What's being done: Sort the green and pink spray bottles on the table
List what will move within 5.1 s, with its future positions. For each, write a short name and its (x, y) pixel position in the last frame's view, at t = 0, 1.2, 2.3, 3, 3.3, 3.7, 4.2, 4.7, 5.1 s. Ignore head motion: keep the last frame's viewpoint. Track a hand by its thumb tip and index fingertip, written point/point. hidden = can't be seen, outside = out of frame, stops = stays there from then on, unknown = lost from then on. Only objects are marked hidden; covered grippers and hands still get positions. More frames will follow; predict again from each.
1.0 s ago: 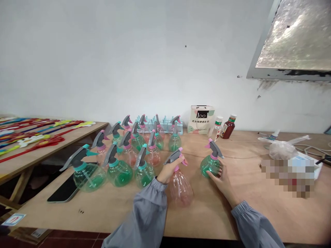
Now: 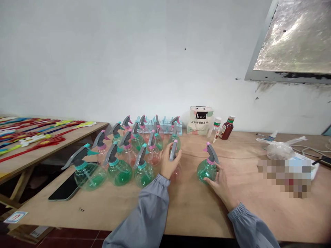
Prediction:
green spray bottle with pink trigger: (208, 168) (207, 168) (204, 170) (217, 165) (236, 166) (237, 168) (240, 144) (236, 141) (236, 141)
pink spray bottle: (174, 165) (175, 156) (176, 157) (177, 156) (177, 156) (177, 156) (178, 158) (184, 163) (192, 169)
left hand: (180, 152)/(176, 146) (181, 164)/(171, 153) (182, 164)/(172, 153) (182, 165)/(172, 153) (182, 165)/(173, 153) (183, 165)/(173, 153) (183, 168)/(173, 155) unknown
right hand: (205, 176)/(214, 165) (213, 153)/(211, 150) (211, 156)/(212, 152) (223, 149)/(222, 145) (237, 149)/(238, 147) (236, 166)/(247, 161) (235, 141)/(245, 141) (194, 164)/(204, 145) (187, 158)/(186, 149)

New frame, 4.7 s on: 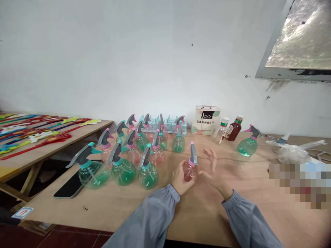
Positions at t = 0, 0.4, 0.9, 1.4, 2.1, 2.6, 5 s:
pink spray bottle: (189, 165) (197, 172) (202, 174) (196, 175) (195, 176) (194, 176) (268, 174)
green spray bottle with teal trigger: (178, 141) (179, 142) (181, 148) (178, 154) (177, 154) (178, 155) hidden
right hand: (200, 167)/(211, 147) (192, 160)/(192, 150) (205, 156)/(199, 144) (200, 153)/(196, 148) (199, 156)/(197, 151) (199, 156)/(197, 151) (259, 170)/(278, 169)

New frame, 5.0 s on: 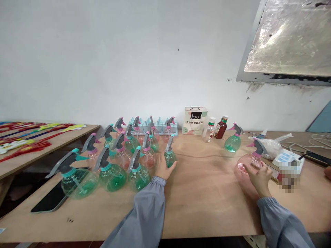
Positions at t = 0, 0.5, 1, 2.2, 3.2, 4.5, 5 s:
pink spray bottle: (249, 166) (245, 150) (241, 149) stops
green spray bottle with teal trigger: hidden (170, 155) (179, 161) (195, 179) (183, 179) (221, 175) (260, 168)
pink spray bottle: (168, 130) (168, 130) (168, 130) (175, 152) (169, 153) stops
right hand: (243, 163)/(259, 161) (236, 151)/(254, 151) (210, 158)/(214, 151) (197, 157)/(188, 150) (186, 158)/(183, 155) (227, 158)/(228, 157) (261, 152)/(266, 154)

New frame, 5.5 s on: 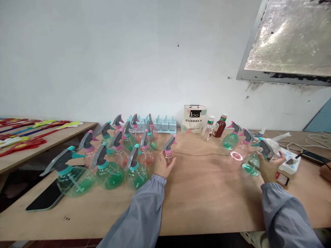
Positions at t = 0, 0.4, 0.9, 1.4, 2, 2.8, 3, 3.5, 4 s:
pink spray bottle: (168, 153) (177, 158) (183, 165) (182, 171) (179, 177) (178, 175) (179, 172) stops
green spray bottle with teal trigger: (137, 173) (137, 173) (137, 173) (154, 163) (162, 157) stops
left hand: (173, 158)/(165, 150) (179, 165)/(173, 154) (154, 173)/(144, 168) (159, 165)/(151, 155) (168, 162)/(159, 151) stops
right hand: (257, 152)/(273, 151) (202, 160)/(206, 151) (180, 155)/(182, 142) (181, 154)/(178, 149) (181, 157)/(176, 149) (182, 157)/(180, 150) (183, 154)/(182, 148) (184, 153)/(183, 145) (184, 152)/(183, 149)

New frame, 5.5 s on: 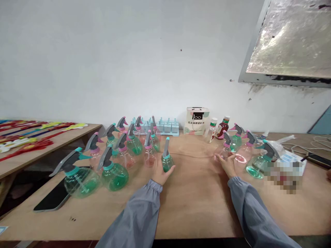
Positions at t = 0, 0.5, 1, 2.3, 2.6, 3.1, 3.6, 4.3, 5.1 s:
pink spray bottle: (223, 156) (221, 148) (218, 141) stops
green spray bottle with teal trigger: (167, 159) (166, 159) (166, 160) (185, 174) (187, 180) (183, 180) (185, 182) (184, 180) (180, 178)
pink spray bottle: (149, 153) (149, 153) (149, 153) (148, 149) (154, 154) (154, 154) stops
left hand: (172, 164)/(163, 153) (172, 165)/(164, 154) (173, 166)/(164, 153) (156, 156)/(143, 147) (161, 161)/(149, 152) (162, 161)/(152, 152) (164, 162)/(154, 152) stops

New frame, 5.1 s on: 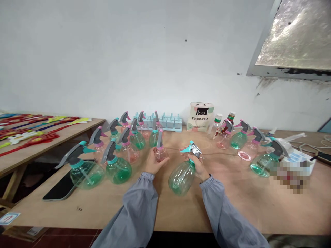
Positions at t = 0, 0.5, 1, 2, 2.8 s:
green spray bottle with teal trigger: (183, 174) (185, 170) (223, 160) (236, 149) (236, 149)
right hand: (188, 154)/(188, 151) (190, 152)/(190, 149) (221, 145)/(224, 146) (229, 149)/(243, 147) (231, 153)/(245, 149)

